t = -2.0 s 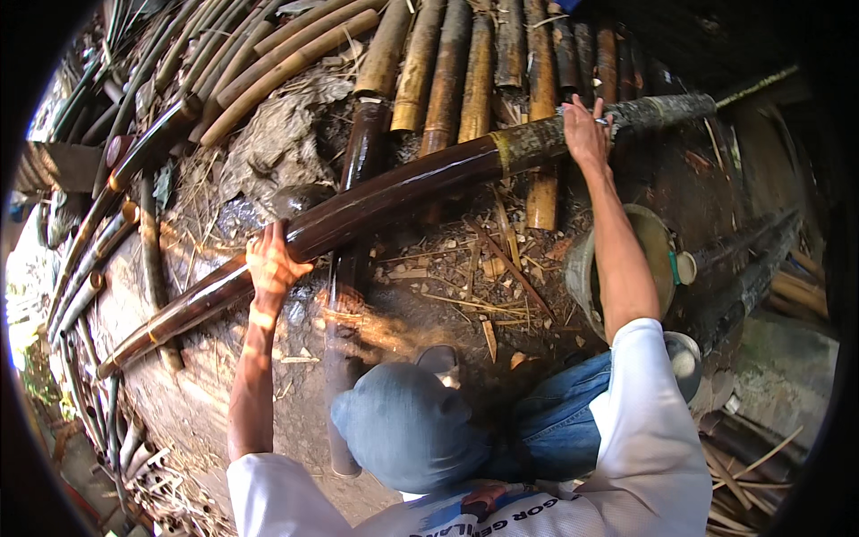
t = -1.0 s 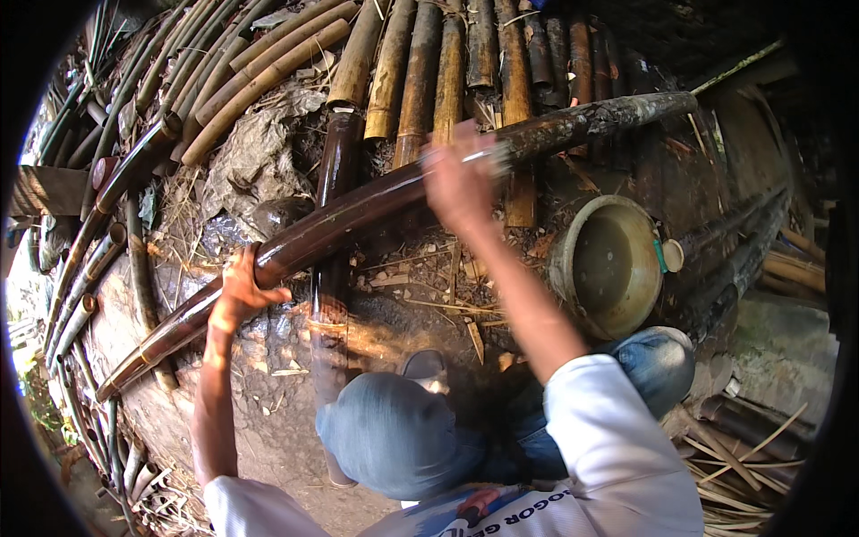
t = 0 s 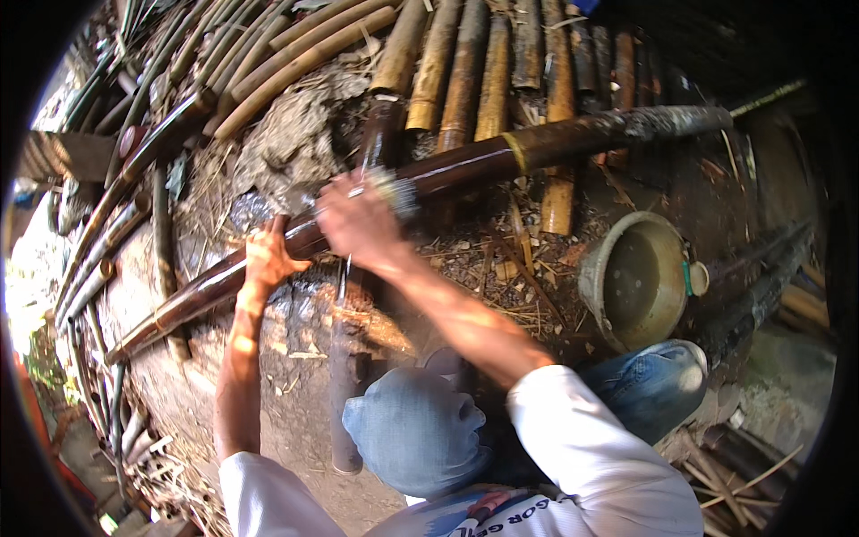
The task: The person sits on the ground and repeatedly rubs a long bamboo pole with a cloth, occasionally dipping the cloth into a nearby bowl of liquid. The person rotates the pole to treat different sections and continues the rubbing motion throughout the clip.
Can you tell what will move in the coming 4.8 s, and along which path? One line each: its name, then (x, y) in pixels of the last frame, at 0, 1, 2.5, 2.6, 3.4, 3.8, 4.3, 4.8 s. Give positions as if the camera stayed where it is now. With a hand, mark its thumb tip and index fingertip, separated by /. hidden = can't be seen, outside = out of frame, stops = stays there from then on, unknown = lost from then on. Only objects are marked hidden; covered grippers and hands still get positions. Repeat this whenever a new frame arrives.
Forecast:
long dark brown bamboo pole: (389, 193) (397, 195) (444, 200) (444, 201) (400, 227) (390, 228) (359, 231) (316, 235)
grey scrubbing cloth: (389, 195) (645, 268) (549, 161) (575, 156) (686, 171) (683, 172) (681, 172) (689, 166)
left hand: (309, 265)/(283, 216) (325, 254)/(296, 213) (412, 243)/(391, 187) (410, 245)/(389, 190) (404, 258)/(395, 196) (385, 261)/(383, 198) (322, 234)/(290, 167) (260, 230)/(283, 228)
right hand: (342, 206)/(345, 191) (665, 223)/(662, 224) (499, 168)/(497, 161) (529, 163)/(527, 158) (681, 163)/(680, 159) (677, 167)/(676, 162) (673, 165)/(675, 161) (678, 158)/(679, 154)

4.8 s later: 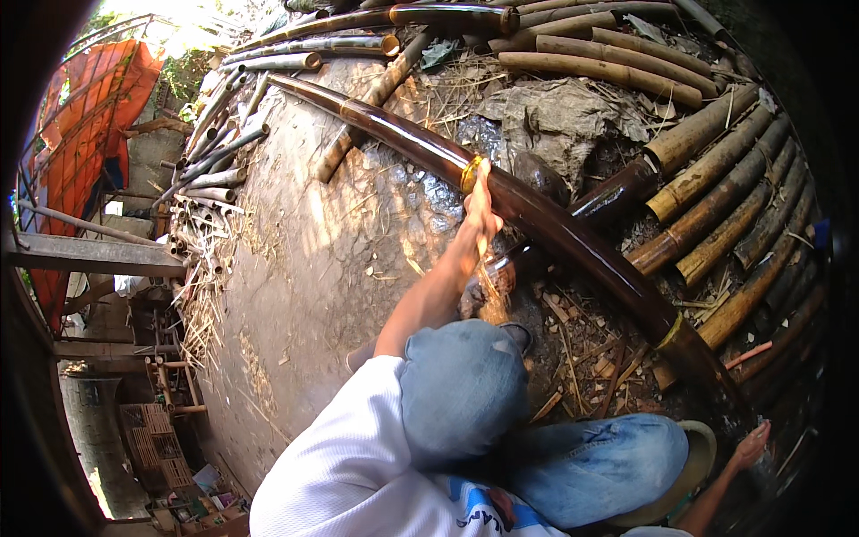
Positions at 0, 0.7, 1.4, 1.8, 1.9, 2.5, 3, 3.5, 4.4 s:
long dark brown bamboo pole: (517, 204) (450, 178) (503, 187) (574, 235) (577, 241) (589, 253) (595, 255) (579, 229) (562, 235)
grey scrubbing cloth: (764, 436) (720, 355) (699, 326) (711, 359) (646, 277) (715, 460) (650, 514) (635, 465) (683, 331)
left hand: (482, 160)/(497, 173) (374, 133)/(386, 138) (506, 221)/(506, 168) (501, 210)/(523, 168) (501, 208)/(522, 168) (491, 209)/(517, 166) (492, 211)/(515, 164) (492, 201)/(513, 157) (501, 214)/(518, 173)
right hand: (765, 422)/(768, 420) (709, 335)/(712, 338) (683, 310)/(686, 308) (688, 309)/(688, 313) (595, 241)/(602, 238) (752, 437)/(738, 429) (682, 475)/(676, 484) (629, 454)/(634, 457) (672, 296)/(673, 290)

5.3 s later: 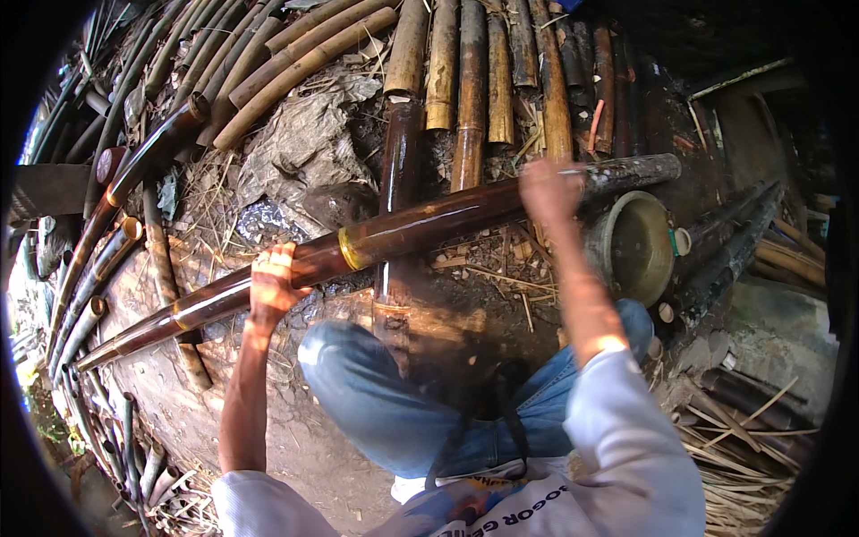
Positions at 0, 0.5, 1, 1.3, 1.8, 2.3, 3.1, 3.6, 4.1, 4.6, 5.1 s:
long dark brown bamboo pole: (369, 242) (373, 250) (371, 233) (365, 238) (371, 246) (373, 249) (361, 231) (367, 220) (362, 235) (384, 234) (366, 241)
grey scrubbing cloth: (570, 183) (549, 196) (471, 195) (464, 205) (524, 188) (569, 173) (386, 221) (372, 214) (470, 185) (589, 150) (576, 157)
left hand: (311, 288)/(294, 242) (308, 299)/(292, 249) (312, 287)/(288, 243) (308, 288)/(283, 243) (311, 294)/(283, 252) (301, 291)/(279, 261) (283, 283)/(271, 253) (291, 284)/(259, 243) (302, 293)/(284, 249) (299, 297)/(280, 258) (301, 299)/(283, 260)
right hand: (514, 168)/(518, 169) (501, 184)/(501, 181) (428, 199)/(432, 194) (414, 205)/(422, 197) (465, 187)/(466, 195) (516, 164)/(516, 170) (346, 235)/(344, 221) (338, 217)/(339, 206) (425, 185)/(433, 178) (545, 139)/(546, 140) (531, 146)/(537, 141)

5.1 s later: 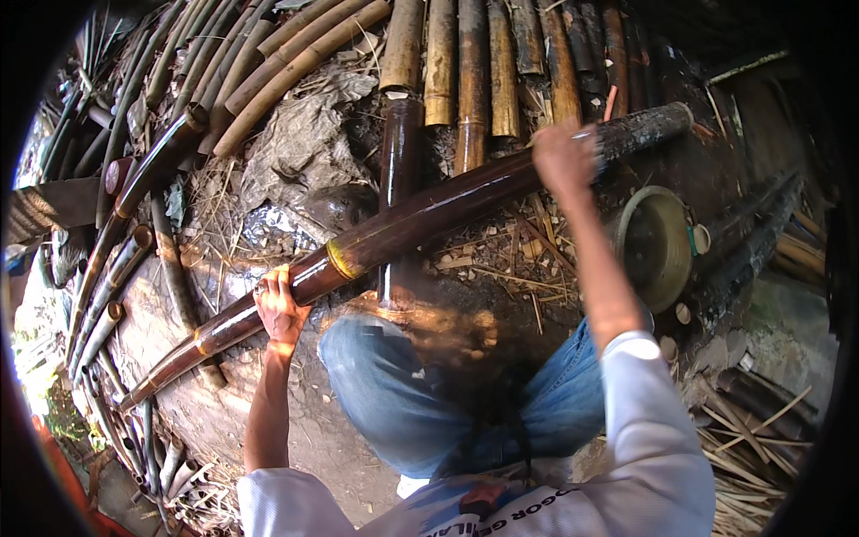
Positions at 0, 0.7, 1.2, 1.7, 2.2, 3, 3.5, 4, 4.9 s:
long dark brown bamboo pole: (369, 243) (392, 230) (359, 245) (371, 234) (400, 216) (425, 202) (394, 234) (383, 231) (376, 220)
grey scrubbing cloth: (587, 150) (560, 156) (499, 178) (605, 130) (626, 153) (656, 217) (609, 162) (592, 167) (485, 186)
left hand: (306, 302)/(285, 266) (304, 300)/(281, 265) (307, 299)/(283, 261) (304, 297)/(284, 254) (302, 295)/(280, 254) (403, 243)/(391, 186) (344, 292)/(318, 245) (316, 287)/(297, 240) (316, 271)/(297, 231)
right hand: (537, 140)/(545, 133) (515, 148)/(517, 153) (448, 177)/(451, 172) (555, 121)/(551, 124) (626, 113)/(621, 111) (666, 189)/(659, 184) (597, 156)/(599, 147) (545, 162)/(546, 160) (451, 187)/(445, 172)

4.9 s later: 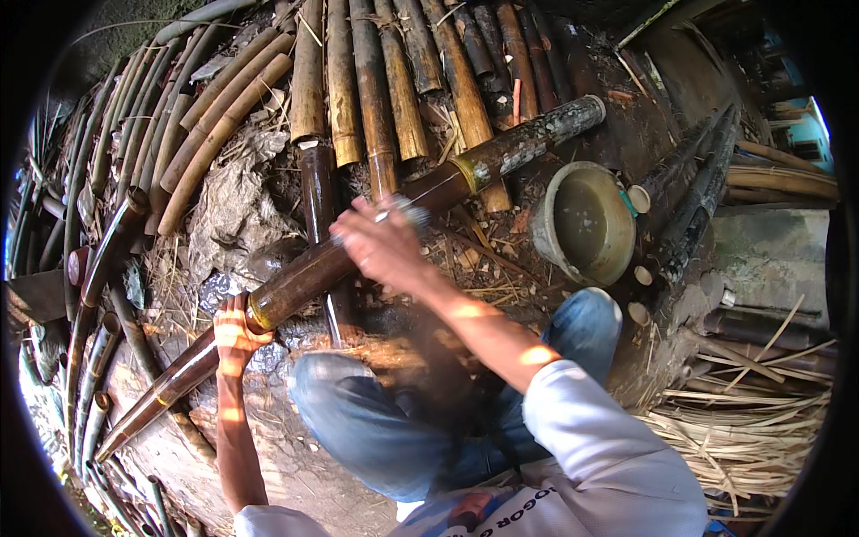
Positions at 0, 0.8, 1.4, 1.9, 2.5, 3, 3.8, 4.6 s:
long dark brown bamboo pole: (315, 271) (284, 285) (248, 302) (291, 296) (314, 269) (288, 293) (238, 352) (250, 309)
grey scrubbing cloth: (404, 215) (509, 137) (505, 125) (546, 134) (508, 147) (514, 144) (545, 135) (350, 236)
left hand: (271, 332)/(245, 297) (279, 323)/(245, 278) (275, 293)/(258, 277) (279, 332)/(249, 302) (267, 334)/(243, 293) (274, 331)/(248, 295) (280, 346)/(253, 321) (255, 346)/(222, 306)
right hand: (372, 225)/(363, 212) (463, 136)/(464, 131) (466, 134)/(469, 127) (498, 134)/(502, 132) (460, 145)/(458, 143) (473, 141)/(473, 134) (509, 145)/(510, 137) (288, 253)/(296, 243)

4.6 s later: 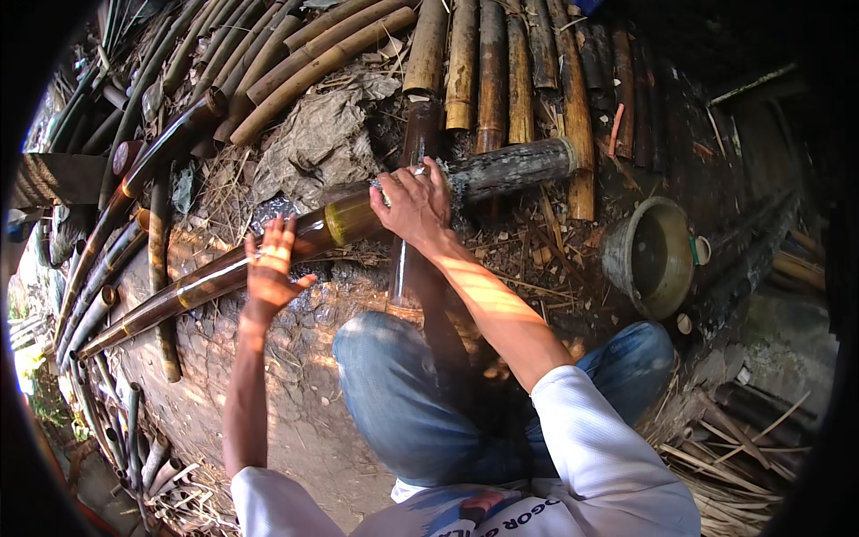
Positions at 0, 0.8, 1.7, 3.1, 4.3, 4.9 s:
long dark brown bamboo pole: (315, 232) (350, 252) (374, 252) (361, 262) (369, 210) (371, 222)
grey scrubbing cloth: (447, 189) (445, 216) (606, 190) (495, 227) (559, 166) (593, 171)
left hand: (303, 275)/(284, 222) (341, 283)/(330, 226) (326, 290)/(316, 246) (333, 280)/(315, 252) (327, 255)/(319, 202) (324, 259)/(321, 223)
right hand: (380, 186)/(389, 180) (410, 225)/(418, 208) (592, 180)/(599, 163) (440, 228)/(442, 224) (508, 153)/(510, 149) (537, 159)/(535, 165)

